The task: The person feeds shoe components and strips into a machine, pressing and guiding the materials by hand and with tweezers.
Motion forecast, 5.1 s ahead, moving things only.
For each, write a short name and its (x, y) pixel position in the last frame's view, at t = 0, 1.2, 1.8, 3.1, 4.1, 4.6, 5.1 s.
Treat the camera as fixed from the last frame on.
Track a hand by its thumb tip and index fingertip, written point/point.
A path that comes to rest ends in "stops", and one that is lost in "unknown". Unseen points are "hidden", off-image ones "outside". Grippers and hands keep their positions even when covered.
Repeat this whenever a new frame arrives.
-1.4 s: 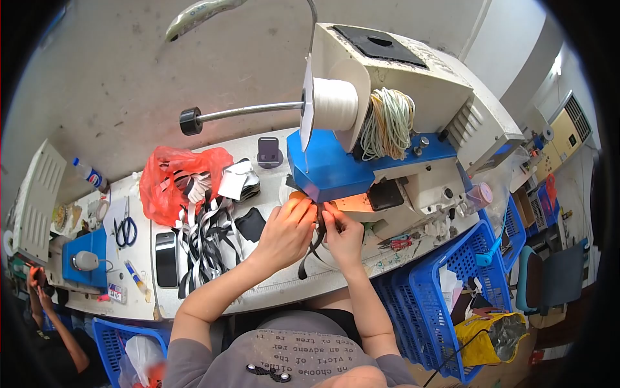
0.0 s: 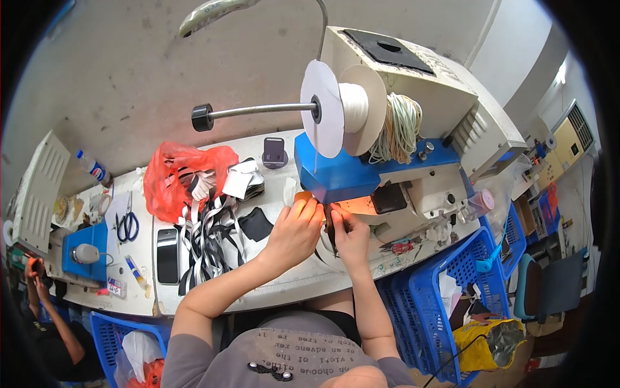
black and white fabric strip: (329, 229) (323, 212) hidden (224, 253) hidden hidden hidden
black and white fabric strip: hidden hidden hidden (309, 253) (307, 252) (319, 252) (324, 232)
black tweezers: (346, 226) (343, 229) (325, 231) hidden (319, 259) (342, 257) (339, 229)
left hand: (316, 228)/(318, 210) (310, 227)/(314, 212) (316, 181)/(325, 165) (232, 248)/(228, 246) (301, 240)/(305, 239) (312, 270)/(309, 268) (311, 235)/(320, 214)
right hand: (333, 212)/(332, 205) (330, 216)/(331, 206) (323, 225)/(321, 209) (333, 260)/(330, 255) (316, 260)/(311, 251) (318, 253)/(319, 244) (332, 228)/(333, 214)

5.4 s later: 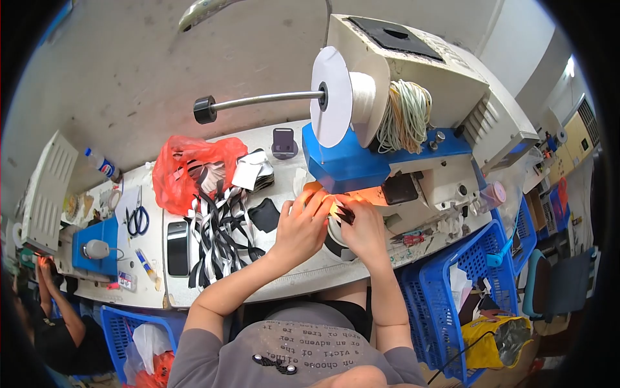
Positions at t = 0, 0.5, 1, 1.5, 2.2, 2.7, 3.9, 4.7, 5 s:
black and white fabric strip: (333, 215) (336, 206) (343, 202) (342, 202) (342, 203) (339, 203) (321, 201) (340, 219) (337, 213)
black tweezers: (346, 214) (353, 212) (365, 210) (362, 212) (363, 210) (359, 211) (336, 204) (356, 231) (356, 219)
left hand: (323, 222)/(330, 198) (327, 222)/(328, 201) (327, 219)/(327, 199) (327, 219)/(328, 197) (327, 218)/(328, 198) (327, 219)/(328, 200) (314, 219)/(313, 211) (331, 243)/(340, 224) (323, 236)/(337, 216)
right hand: (342, 215)/(340, 199) (346, 211)/(346, 202) (366, 214)/(364, 204) (360, 214)/(360, 205) (364, 212)/(362, 204) (354, 211)/(351, 200) (345, 218)/(347, 209) (339, 229)/(338, 233) (341, 218)/(341, 218)

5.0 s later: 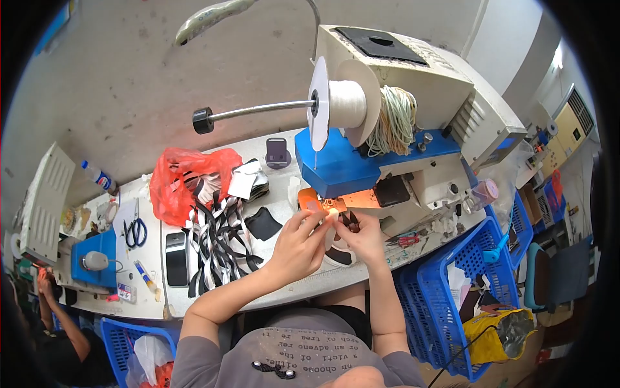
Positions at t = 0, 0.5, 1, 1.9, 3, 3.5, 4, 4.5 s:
black tweezers: (350, 222) (341, 218) (346, 216) (340, 235) (354, 234) (354, 230) (348, 229) (348, 227)
left hand: (319, 239)/(331, 219) (319, 236)/(325, 213) (317, 228)/(325, 205) (316, 222)/(321, 204) (320, 222)/(323, 204) (321, 223)/(323, 206) (318, 224)/(321, 203) (315, 225)/(319, 204)
right hand: (335, 221)/(335, 222) (331, 215)/(331, 205) (331, 209)/(335, 202) (324, 228)/(326, 233) (334, 229)/(335, 218) (338, 223)/(339, 210) (331, 219)/(330, 211) (333, 217)/(329, 211)

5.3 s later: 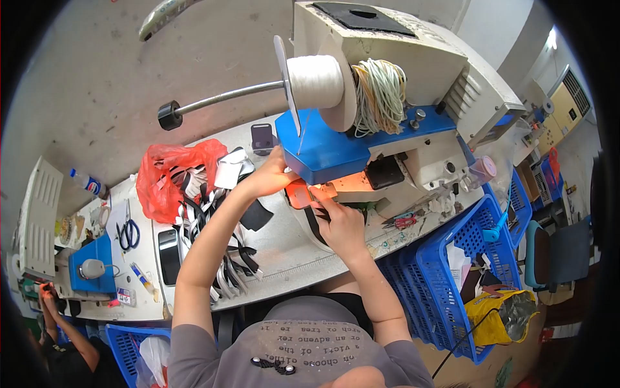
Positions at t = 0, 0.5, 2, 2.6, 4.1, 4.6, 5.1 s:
black and white fabric strip: (288, 171) (280, 166) (293, 233) (258, 227) hidden hidden hidden
black tweezers: (322, 213) (327, 209) (376, 211) (296, 274) hidden (381, 214) (437, 122)
left hand: (303, 174)/(308, 155) (280, 166)/(281, 164) (270, 254)/(283, 246) (259, 271)/(258, 225) outside outside outside
right hand: (318, 213)/(314, 188) (322, 216)/(327, 195) (354, 208)/(358, 214) (277, 284)/(278, 282) (291, 270)/(291, 267) (368, 201)/(357, 195) (411, 108)/(421, 113)

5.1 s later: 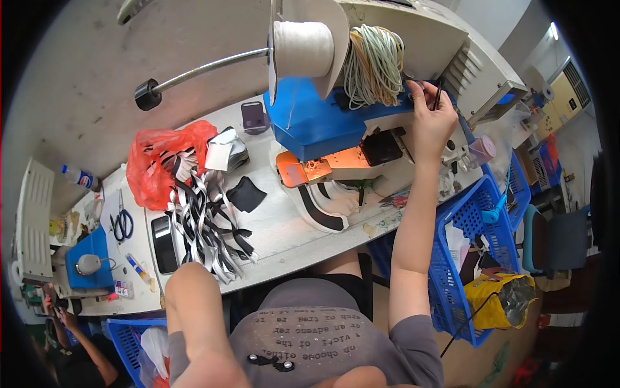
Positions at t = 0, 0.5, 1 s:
right hand: (408, 81)/(419, 86) (413, 84)/(415, 83) (411, 96)/(417, 95)

